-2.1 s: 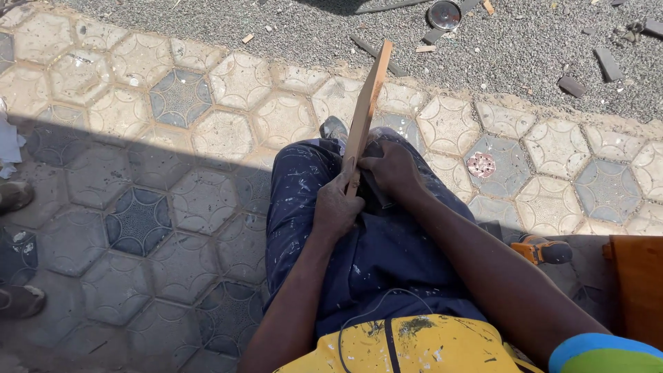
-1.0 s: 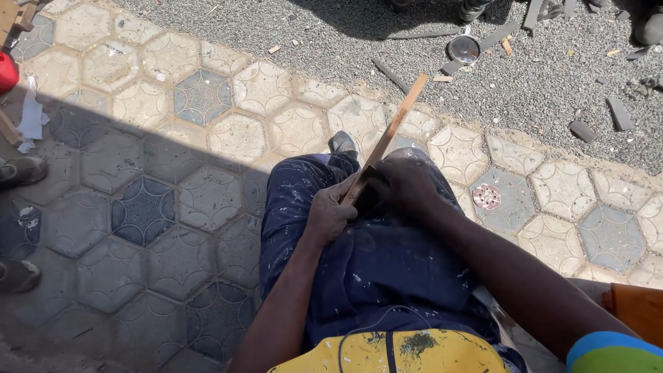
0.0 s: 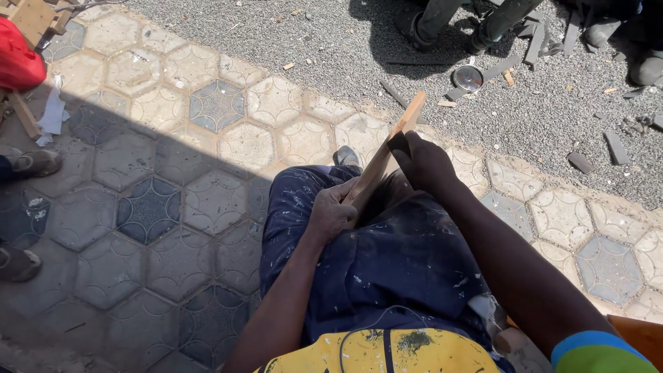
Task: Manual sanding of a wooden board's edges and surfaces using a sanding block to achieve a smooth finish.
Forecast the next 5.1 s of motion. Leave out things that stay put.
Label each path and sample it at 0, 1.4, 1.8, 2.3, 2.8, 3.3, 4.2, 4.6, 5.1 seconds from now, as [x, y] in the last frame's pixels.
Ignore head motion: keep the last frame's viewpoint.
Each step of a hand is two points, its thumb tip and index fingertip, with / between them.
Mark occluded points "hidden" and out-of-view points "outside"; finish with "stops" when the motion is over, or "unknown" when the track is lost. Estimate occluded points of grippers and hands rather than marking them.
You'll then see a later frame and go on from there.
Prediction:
brown wooden board: [380, 162] [388, 140] [391, 143] [389, 144] [378, 115] [380, 216] [378, 227] [381, 227] [378, 220]
folded sandpaper sanding block: [402, 153] [387, 192] [395, 165] [408, 123] [460, 114] [480, 232] [456, 234] [460, 254] [454, 227]
left hand: [349, 214]/[360, 175] [359, 198]/[363, 175] [366, 174]/[377, 164] [348, 137]/[383, 114] [427, 5]/outside [455, 144]/[419, 140] [446, 174]/[410, 160] [448, 172]/[415, 149] [439, 175]/[420, 150]
right hand: [396, 156]/[406, 146] [374, 182]/[386, 183] [379, 167]/[396, 169] [401, 127]/[413, 114] [457, 95]/[455, 97] [468, 217]/[477, 227] [439, 224]/[452, 237] [445, 241]/[461, 256] [444, 215]/[456, 228]

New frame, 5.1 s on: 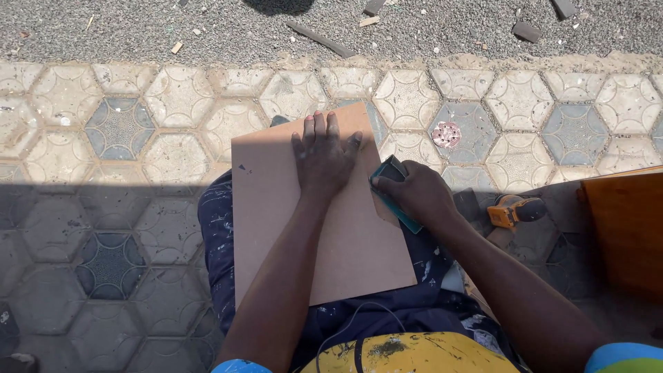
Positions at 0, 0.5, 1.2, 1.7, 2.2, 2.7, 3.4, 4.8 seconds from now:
brown wooden board: [319, 209] [316, 209] [322, 221] [321, 218] [322, 215] [319, 211] [319, 202] [316, 195]
folded sandpaper sanding block: [394, 189] [404, 150] [363, 142] [356, 123] [391, 182] [384, 155] [385, 168] [381, 146]
left hand: [360, 136]/[332, 114] [359, 132]/[329, 111] [344, 122]/[319, 125] [335, 106]/[326, 123] [345, 120]/[325, 114] [365, 128]/[327, 112] [359, 148]/[372, 136] [374, 143]/[371, 128]
right hand: [377, 182]/[397, 185] [405, 132]/[409, 145] [367, 136]/[373, 140] [348, 123]/[374, 100] [367, 182]/[396, 176] [365, 151]/[390, 150] [381, 164]/[388, 143] [370, 160]/[371, 154]

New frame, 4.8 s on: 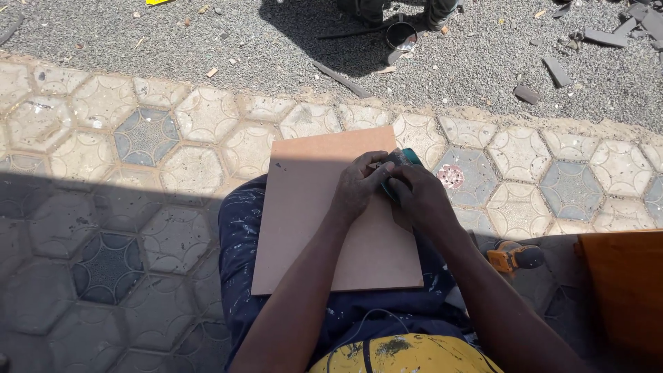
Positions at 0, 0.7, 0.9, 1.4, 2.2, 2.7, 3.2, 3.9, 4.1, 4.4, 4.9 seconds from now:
left hand: [394, 167]/[390, 156] [377, 183]/[386, 154] [377, 180]/[387, 155] [380, 179]/[387, 156] [384, 177]/[387, 156] [390, 178]/[389, 160] [386, 173]/[386, 152] [385, 157]/[381, 145] [396, 166]/[397, 158] [394, 173]/[394, 161] [382, 168]/[377, 159]
right hand: [390, 181]/[389, 177] [424, 162]/[418, 146] [404, 169]/[423, 145] [403, 169]/[428, 146] [406, 156]/[415, 144] [397, 157]/[415, 149] [406, 173]/[396, 157] [395, 173]/[398, 153] [402, 167]/[408, 154] [403, 164]/[409, 165] [393, 187]/[430, 206]

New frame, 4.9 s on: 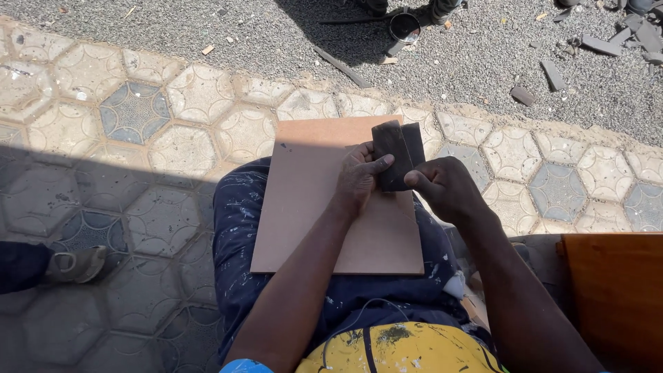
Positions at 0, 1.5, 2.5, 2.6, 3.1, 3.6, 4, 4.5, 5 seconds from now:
folded sandpaper sanding block: [399, 154] [443, 177] [427, 214] [422, 201] [431, 224] [416, 170] [413, 171] [416, 169] [410, 148]
left hand: [391, 156]/[385, 146] [376, 157]/[372, 143] [383, 164]/[377, 144] [384, 164]/[376, 145] [395, 171]/[378, 144] [381, 166]/[377, 145] [384, 166]/[379, 146] [386, 168]/[379, 147] [393, 172]/[382, 145]
right hand: [403, 174]/[437, 197] [419, 163]/[438, 162] [399, 213]/[412, 200] [401, 200]/[411, 188] [406, 219]/[417, 208] [395, 159]/[412, 157] [394, 158]/[412, 158] [398, 155]/[414, 157] [409, 157]/[406, 149]

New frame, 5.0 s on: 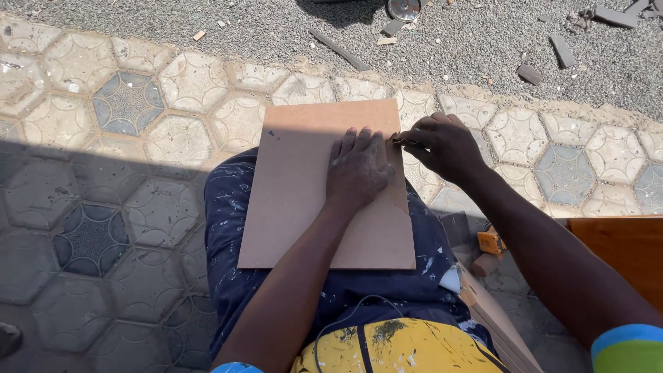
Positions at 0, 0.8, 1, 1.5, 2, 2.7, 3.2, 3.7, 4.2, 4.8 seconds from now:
brown wooden board: [328, 184] [326, 184] [326, 183] [325, 183] [328, 182] [326, 181] [328, 181] [331, 189] [332, 177] [331, 169]
folded sandpaper sanding block: [409, 138] [418, 119] [417, 119] [414, 130] [408, 150] [404, 194] [404, 195] [446, 209] [464, 187] [446, 190]
left hand: [392, 164]/[380, 135] [390, 166]/[378, 133] [390, 166]/[379, 133] [380, 151]/[379, 131] [374, 151]/[379, 134] [388, 153]/[376, 133] [392, 152]/[375, 134] [405, 263]/[399, 200] [433, 201]/[414, 154] [441, 161]/[420, 166]
right hand: [409, 148]/[405, 139] [402, 129]/[411, 130] [399, 134]/[406, 134] [400, 142]/[404, 142] [399, 157]/[403, 154] [401, 213]/[411, 206] [408, 209]/[418, 208] [426, 216]/[442, 194] [450, 194]/[459, 173] [431, 201]/[439, 180]

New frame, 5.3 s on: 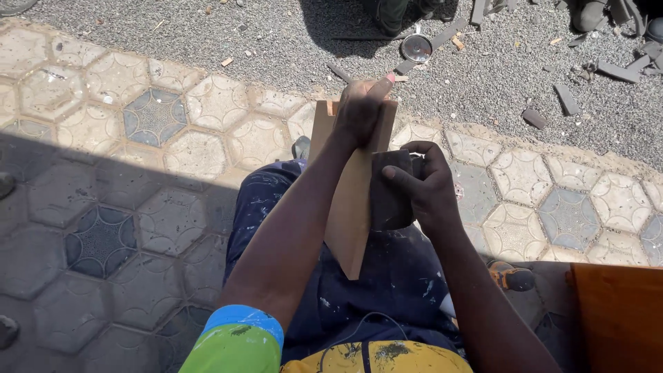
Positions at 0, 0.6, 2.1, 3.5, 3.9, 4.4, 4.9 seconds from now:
brown wooden board: [354, 181] [326, 181] [339, 182] [330, 163] [336, 168] [330, 168] [329, 172]
folded sandpaper sanding block: [394, 189] [358, 182] [343, 103] [369, 165] [397, 125] [369, 105] [362, 143]
left hand: [393, 77]/[382, 107] [328, 84]/[343, 106] [339, 98]/[349, 116] [334, 218]/[340, 168] [333, 220]/[340, 173] [340, 222]/[334, 172] [344, 221]/[335, 178]
right hand: [386, 169]/[403, 152] [353, 149]/[370, 127] [332, 86]/[361, 82] [350, 172]/[373, 160] [371, 114]/[398, 116] [372, 104]/[364, 101] [381, 141]/[349, 134]

